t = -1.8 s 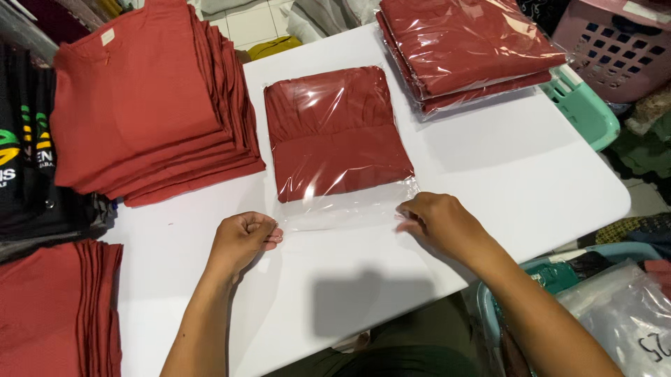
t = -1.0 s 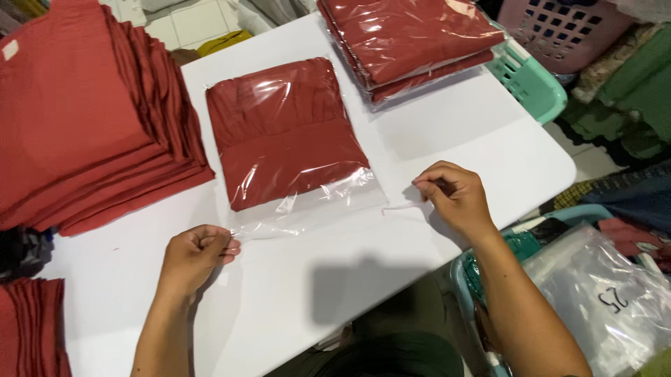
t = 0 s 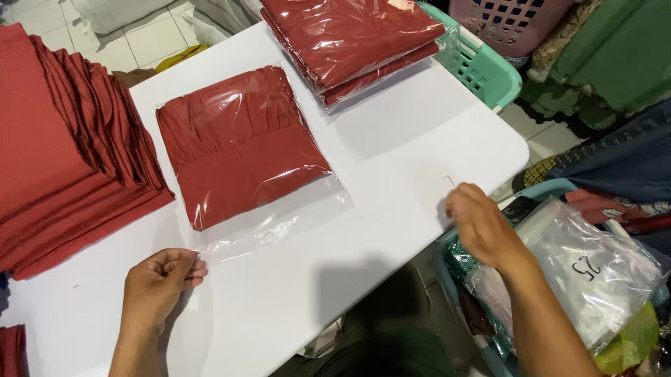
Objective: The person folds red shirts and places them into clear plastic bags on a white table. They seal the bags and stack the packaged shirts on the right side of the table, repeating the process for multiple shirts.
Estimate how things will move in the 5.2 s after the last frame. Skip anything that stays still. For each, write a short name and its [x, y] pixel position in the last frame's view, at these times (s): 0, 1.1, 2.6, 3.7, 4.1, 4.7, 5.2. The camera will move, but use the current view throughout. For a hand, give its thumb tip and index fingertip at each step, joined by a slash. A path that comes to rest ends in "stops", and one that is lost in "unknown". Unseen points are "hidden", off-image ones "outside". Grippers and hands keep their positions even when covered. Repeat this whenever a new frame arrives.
red shirt in clear plastic bag: [246, 154] [246, 158] [243, 156] [252, 159] [254, 160] [260, 189] [263, 209]
thin adhesive liner strip: [451, 185] [434, 211] hidden hidden hidden hidden hidden
left hand: [190, 255]/[198, 258] [194, 258]/[186, 242] [198, 261]/[193, 265] [183, 221]/[191, 225] [200, 225]/[204, 229] [208, 264]/[207, 266] [212, 284]/[186, 279]
right hand: [456, 206]/[450, 223] [424, 213]/[422, 205] [339, 187]/[345, 190] [337, 157]/[336, 160] [335, 165]/[339, 169] [342, 192]/[351, 191] [346, 212]/[367, 199]

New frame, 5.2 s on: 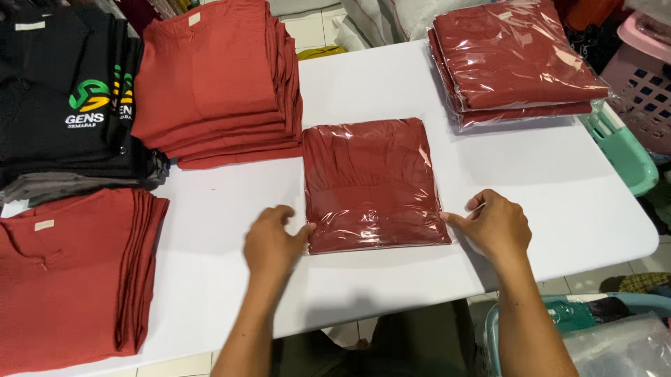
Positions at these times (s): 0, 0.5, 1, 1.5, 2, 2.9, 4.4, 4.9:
red shirt in clear plastic bag: [373, 185] [367, 180] [367, 180] [367, 180] [367, 180] [367, 180] [415, 142] [412, 173]
left hand: [312, 228]/[292, 215] [358, 138]/[345, 119] [359, 147]/[347, 127] [359, 148]/[348, 129] [359, 150]/[349, 130] [356, 149]/[341, 118] [330, 112]/[343, 122] [357, 131]/[356, 138]
right hand: [448, 217]/[471, 213] [371, 138]/[381, 106] [365, 145]/[377, 117] [365, 148]/[376, 120] [364, 148]/[375, 122] [364, 149]/[376, 121] [485, 129]/[474, 127] [471, 181]/[472, 178]

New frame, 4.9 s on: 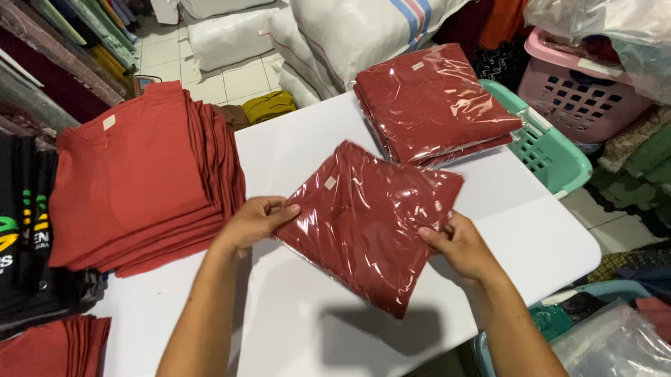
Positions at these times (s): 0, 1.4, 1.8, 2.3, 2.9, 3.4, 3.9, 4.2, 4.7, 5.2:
red shirt in clear plastic bag: [369, 223] [421, 103] stops
left hand: [301, 208]/[302, 212] [426, 79]/[411, 62] [429, 88]/[412, 71] [394, 132]/[380, 104] [408, 262]/[408, 236] [422, 286]/[429, 261] [428, 284]/[437, 262] [424, 289]/[436, 263] [424, 288]/[435, 261] [428, 290]/[442, 264]
right hand: [422, 231]/[424, 226] [434, 72]/[443, 55] [435, 75]/[446, 58] [440, 101]/[456, 85] [491, 301]/[503, 272] outside outside outside outside outside

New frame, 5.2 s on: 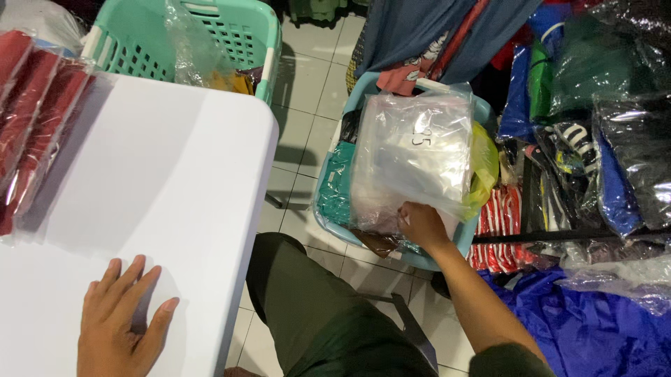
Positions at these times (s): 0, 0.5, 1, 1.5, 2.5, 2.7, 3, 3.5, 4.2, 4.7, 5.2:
empty clear plastic bag: [404, 178] [385, 215] outside outside outside outside stops
left hand: [173, 305]/[156, 272] [163, 308]/[145, 279] outside outside outside outside outside outside outside outside outside
right hand: [401, 220]/[403, 219] [357, 184]/[365, 185] outside outside outside outside outside outside outside outside outside

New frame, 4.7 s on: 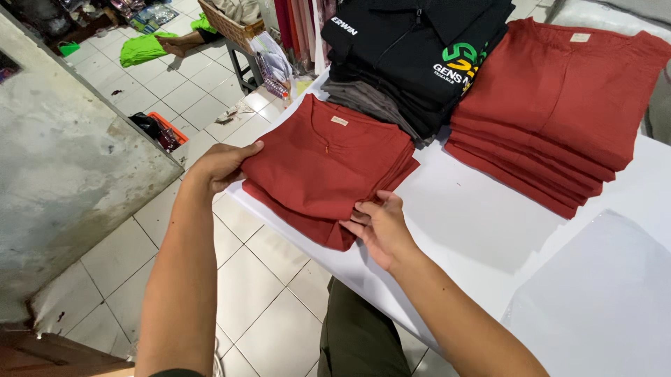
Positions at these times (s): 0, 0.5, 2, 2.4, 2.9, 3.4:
folded red shirt: [323, 162] [314, 158] [538, 254] outside outside outside
left hand: [260, 147]/[254, 159] [280, 147]/[277, 152] [464, 207]/[461, 190] [585, 266]/[566, 242] [582, 245]/[543, 244] outside/[651, 285]
right hand: [356, 206]/[376, 193] [361, 191]/[354, 199] [542, 239]/[554, 217] outside outside [665, 290]/outside

